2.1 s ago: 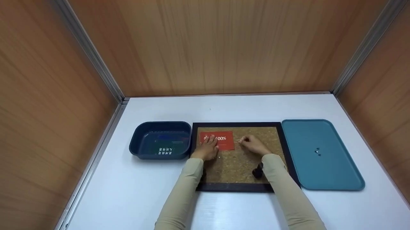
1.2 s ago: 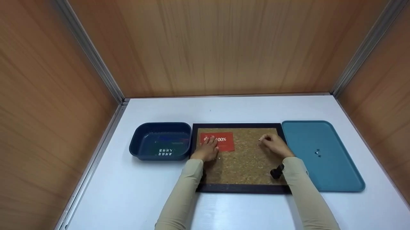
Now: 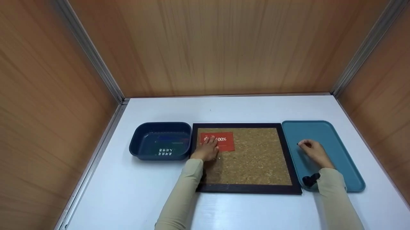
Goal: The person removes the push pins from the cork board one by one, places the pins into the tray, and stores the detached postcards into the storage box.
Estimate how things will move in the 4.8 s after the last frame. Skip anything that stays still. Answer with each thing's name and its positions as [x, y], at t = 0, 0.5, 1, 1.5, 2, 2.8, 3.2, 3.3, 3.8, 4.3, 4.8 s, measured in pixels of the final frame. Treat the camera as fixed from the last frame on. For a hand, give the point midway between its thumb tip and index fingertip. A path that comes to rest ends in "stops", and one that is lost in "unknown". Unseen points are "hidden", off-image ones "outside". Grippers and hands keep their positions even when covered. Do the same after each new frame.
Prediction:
silver push pin: [298, 144] [308, 147] [317, 152] [318, 154] stops
right hand: [296, 144] [307, 147] [316, 152] [317, 153] [317, 153] [317, 154] [318, 153] [318, 153] [315, 149] [304, 141] [286, 135]

